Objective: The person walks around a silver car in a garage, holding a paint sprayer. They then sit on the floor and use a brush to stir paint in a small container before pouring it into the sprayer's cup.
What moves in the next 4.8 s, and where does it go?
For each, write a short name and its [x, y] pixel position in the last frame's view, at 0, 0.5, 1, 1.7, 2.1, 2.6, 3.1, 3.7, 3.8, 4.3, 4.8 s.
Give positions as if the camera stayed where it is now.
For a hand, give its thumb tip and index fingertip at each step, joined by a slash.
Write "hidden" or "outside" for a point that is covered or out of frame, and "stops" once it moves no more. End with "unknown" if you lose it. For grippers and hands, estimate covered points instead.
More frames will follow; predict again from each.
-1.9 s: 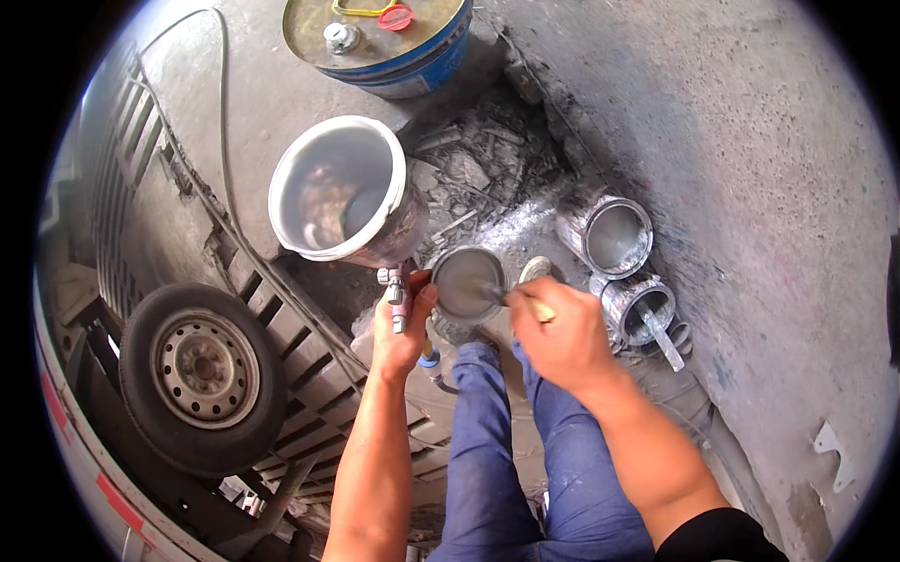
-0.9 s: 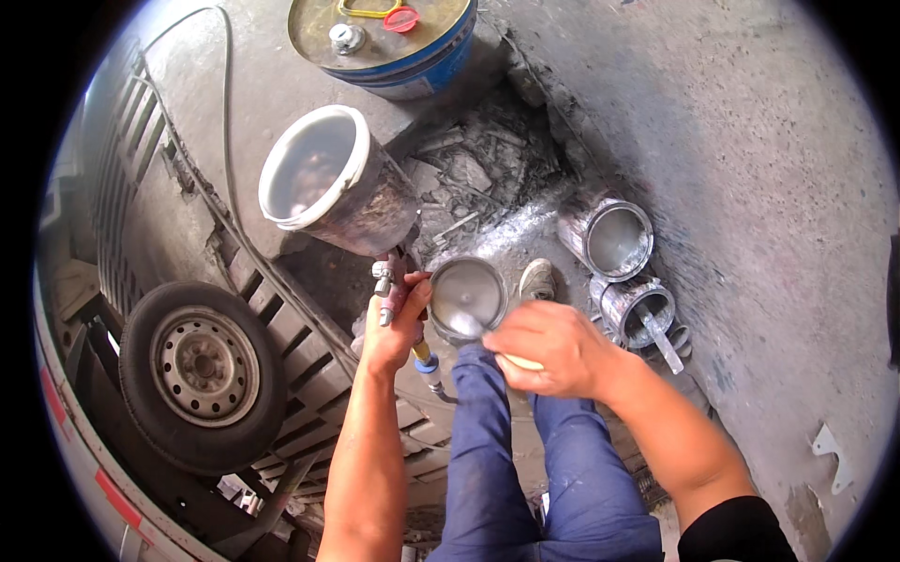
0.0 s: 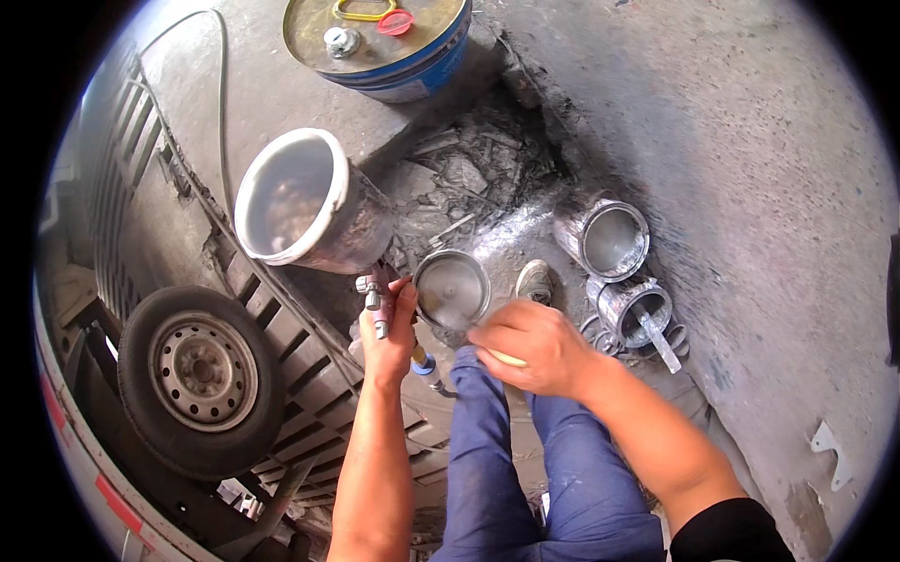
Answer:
paint spray gun with cup: [352, 239] [344, 235] [351, 232] [349, 254] [340, 261] [299, 268] [330, 273] [380, 309] [379, 310] [358, 318] [358, 284]
round gray cup lid: [451, 291] [447, 298] [451, 304] [447, 287] [435, 287] [406, 285] [447, 303] [635, 288] [642, 272] [626, 258] [635, 261]
wooden-handled paintbrush: [475, 337] [496, 319] [476, 313] [463, 316] [487, 311] [533, 166] [495, 303] [673, 300] [680, 272] [649, 251] [663, 259]
left hand: [411, 288]/[413, 285] [405, 291]/[406, 288] [409, 293]/[409, 285] [410, 294]/[407, 288] [398, 294]/[395, 288] [371, 297]/[376, 291] [402, 309]/[403, 299] [427, 338]/[428, 346] [419, 339]/[420, 351] [405, 352]/[398, 350] [402, 325]/[395, 324]
right hand: [488, 345]/[485, 332] [506, 338]/[500, 326] [493, 321]/[484, 306] [471, 319]/[481, 315] [489, 311]/[494, 308] [573, 181]/[563, 187] [487, 320]/[488, 305] [647, 307]/[660, 297] [647, 290]/[661, 280] [629, 283]/[635, 270] [635, 290]/[644, 275]

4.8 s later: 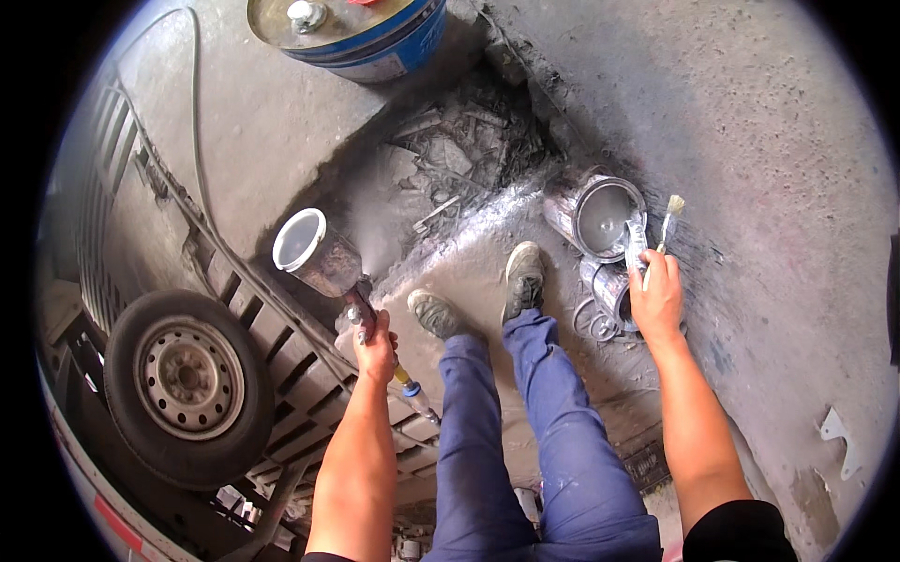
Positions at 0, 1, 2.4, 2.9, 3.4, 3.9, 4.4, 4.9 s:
paint spray gun with cup: [340, 275] [336, 298] [285, 304] [269, 307] [321, 300] [339, 287] stops
round gray cup lid: [636, 242] [634, 237] [377, 303] [343, 294] [387, 281] [400, 272] [388, 278] [392, 280]
wooden-handled paintbrush: [665, 239] [658, 229] [431, 301] [460, 162] [571, 50] outside outside outside
left hand: [389, 317]/[381, 316] [378, 353]/[357, 351] [339, 349]/[348, 351] [325, 329]/[336, 340] [367, 316]/[369, 325] [380, 312]/[376, 320] stops
right hand: [636, 272]/[646, 256] [635, 263]/[642, 247] [411, 318]/[424, 294] [486, 188]/[480, 155] [555, 73]/[555, 81] outside [375, 1]/outside [386, 3]/outside

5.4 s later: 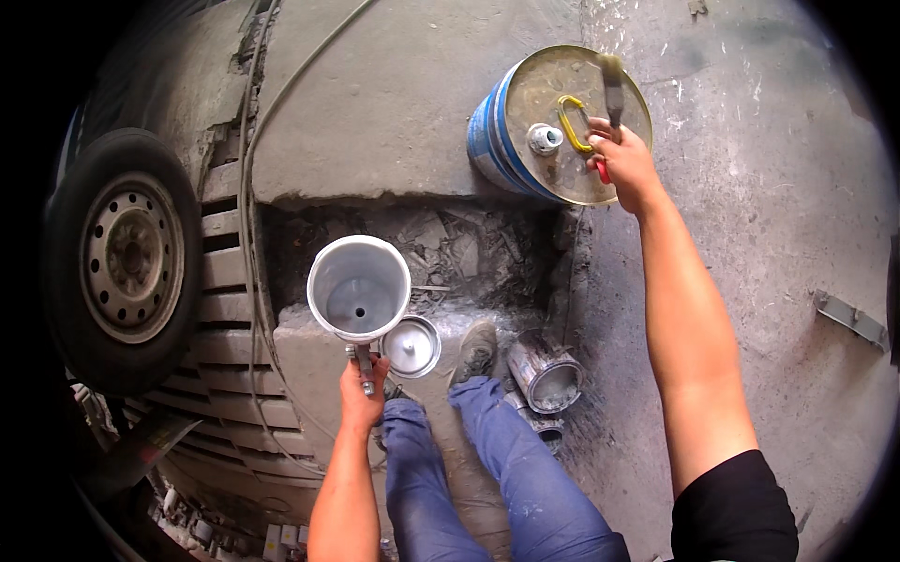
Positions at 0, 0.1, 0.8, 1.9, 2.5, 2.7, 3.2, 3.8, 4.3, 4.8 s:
paint spray gun with cup: [360, 319] [360, 318] [385, 314] [401, 337] [396, 334] [387, 330] [367, 363] [362, 357] [360, 341] [366, 327]
round gray cup lid: [411, 346] [410, 345] [398, 361] [407, 392] [400, 384] [398, 376] [394, 396] [400, 391] [376, 380] [373, 370]
wooden-handled paintbrush: [615, 110] [598, 106] [514, 145] [414, 308] [422, 267] [437, 225] [555, 112] [586, 115] [549, 198] [377, 333]
blue metal drum with yellow handle: [557, 125] [555, 125] [525, 161] [452, 222] [440, 217] [437, 207] [514, 146] [546, 129] stops
left hand: [386, 361]/[376, 361] [384, 360]/[374, 360] [378, 367]/[372, 359] [391, 392]/[388, 385] [385, 387]/[380, 382] [381, 383]/[375, 380] [368, 393]/[365, 389] [370, 391]/[363, 384] [354, 381]/[351, 376] [344, 372]/[345, 363]
right hand: [590, 137]/[588, 127] [579, 137]/[577, 127] [508, 187]/[506, 189] [404, 323]/[414, 322] [410, 296]/[420, 308] [424, 265]/[428, 277] [541, 143]/[534, 154] [585, 132]/[589, 121] [559, 226]/[573, 215] [408, 349]/[388, 329]

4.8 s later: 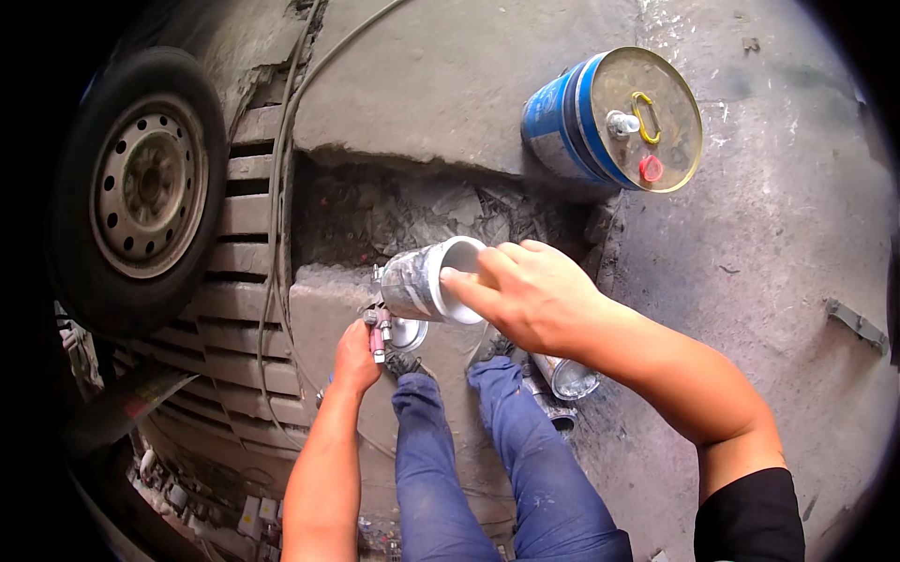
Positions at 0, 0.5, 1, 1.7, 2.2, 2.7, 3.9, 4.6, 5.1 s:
paint spray gun with cup: [405, 288] [411, 294] [422, 293] [429, 299] [426, 304] [427, 301] [448, 314] [438, 312] [417, 294]
round gray cup lid: [406, 334] [399, 331] [408, 331] [417, 338] [416, 346] [418, 353] [436, 376] [417, 365] [404, 342]
wooden-handled paintbrush: [457, 278] [522, 314] [541, 278] [509, 315] [517, 294] [530, 302] [536, 315] [564, 284] [546, 325]
left hand: [374, 333]/[377, 323] [371, 337]/[376, 325] [379, 336]/[385, 323] [389, 341]/[394, 328] [385, 344]/[391, 333] [394, 348]/[390, 341] [415, 370]/[409, 360] [395, 360]/[388, 355] [375, 339]/[377, 329]
right hand: [489, 299]/[470, 276] [569, 332]/[549, 309] [578, 310]/[572, 291] [518, 316]/[515, 310] [524, 291]/[519, 308] [577, 298]/[572, 292] [562, 313]/[555, 306] [606, 307]/[600, 300] [589, 321]/[580, 312]

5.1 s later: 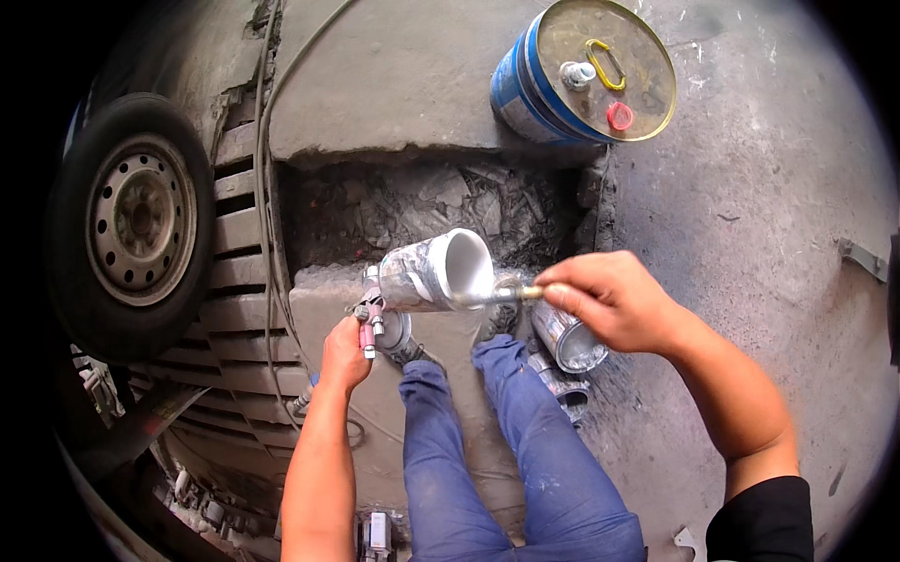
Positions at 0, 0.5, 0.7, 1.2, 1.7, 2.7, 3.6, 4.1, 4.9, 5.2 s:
paint spray gun with cup: [401, 281] [406, 258] [409, 260] [403, 269] [403, 286] [477, 283] [468, 306] [428, 308] [403, 317] [390, 304]
round gray cup lid: [394, 330] [420, 334] [427, 341] [426, 354] [426, 382] [443, 355] hidden hidden [419, 364] [424, 360]
wooden-handled paintbrush: [509, 294] [550, 205] [499, 249] [532, 229] [559, 198] [531, 189] [568, 203] [571, 238] [576, 276] [535, 236]
left hand: [364, 330]/[366, 320] [398, 333]/[391, 334] [403, 341]/[396, 343] [400, 348]/[390, 351] [395, 369]/[384, 372] [424, 335]/[422, 329] [410, 347]/[413, 331] [394, 346]/[400, 333] [390, 353]/[385, 346] [393, 361]/[383, 361]
right hand: [556, 285]/[546, 276] [565, 231]/[574, 217] [514, 267]/[526, 252] [552, 234]/[552, 233] [582, 200]/[578, 206] [524, 184]/[548, 173] [549, 173]/[575, 182] [569, 176]/[587, 195] [602, 209]/[601, 242] [585, 201]/[570, 225]

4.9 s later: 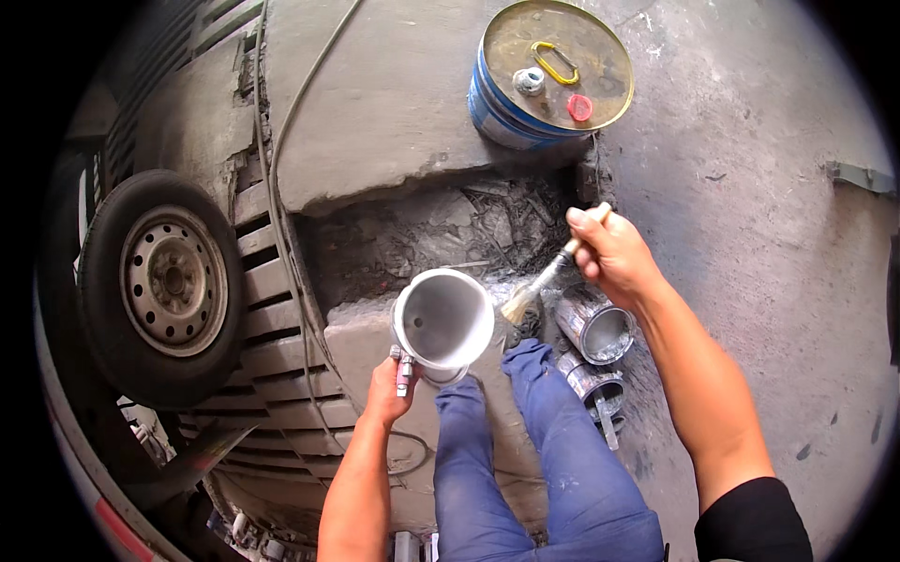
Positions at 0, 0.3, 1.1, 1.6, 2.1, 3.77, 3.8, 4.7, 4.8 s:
paint spray gun with cup: [423, 334] [410, 324] [423, 324] [427, 295] [419, 294] [430, 363] [433, 358] [415, 348] [414, 339]
wooden-handled paintbrush: [555, 266] [509, 236] [590, 258] [539, 328] [509, 320] [569, 285] [553, 291] [590, 296] [574, 291]
left hand: [416, 368]/[411, 363] [420, 375]/[411, 377] [425, 384]/[418, 386] [432, 362]/[422, 356] [423, 360]/[413, 353] [414, 390]/[422, 381] [413, 390]/[420, 380] [398, 379]/[398, 371] [399, 375]/[401, 367]
right hand: [565, 198]/[574, 229] [547, 195]/[540, 220] [629, 250]/[617, 250] [534, 362]/[540, 350] [519, 351]/[520, 340] [598, 242]/[583, 245] [590, 244]/[577, 250] [618, 264]/[613, 280] [600, 278]/[601, 282]

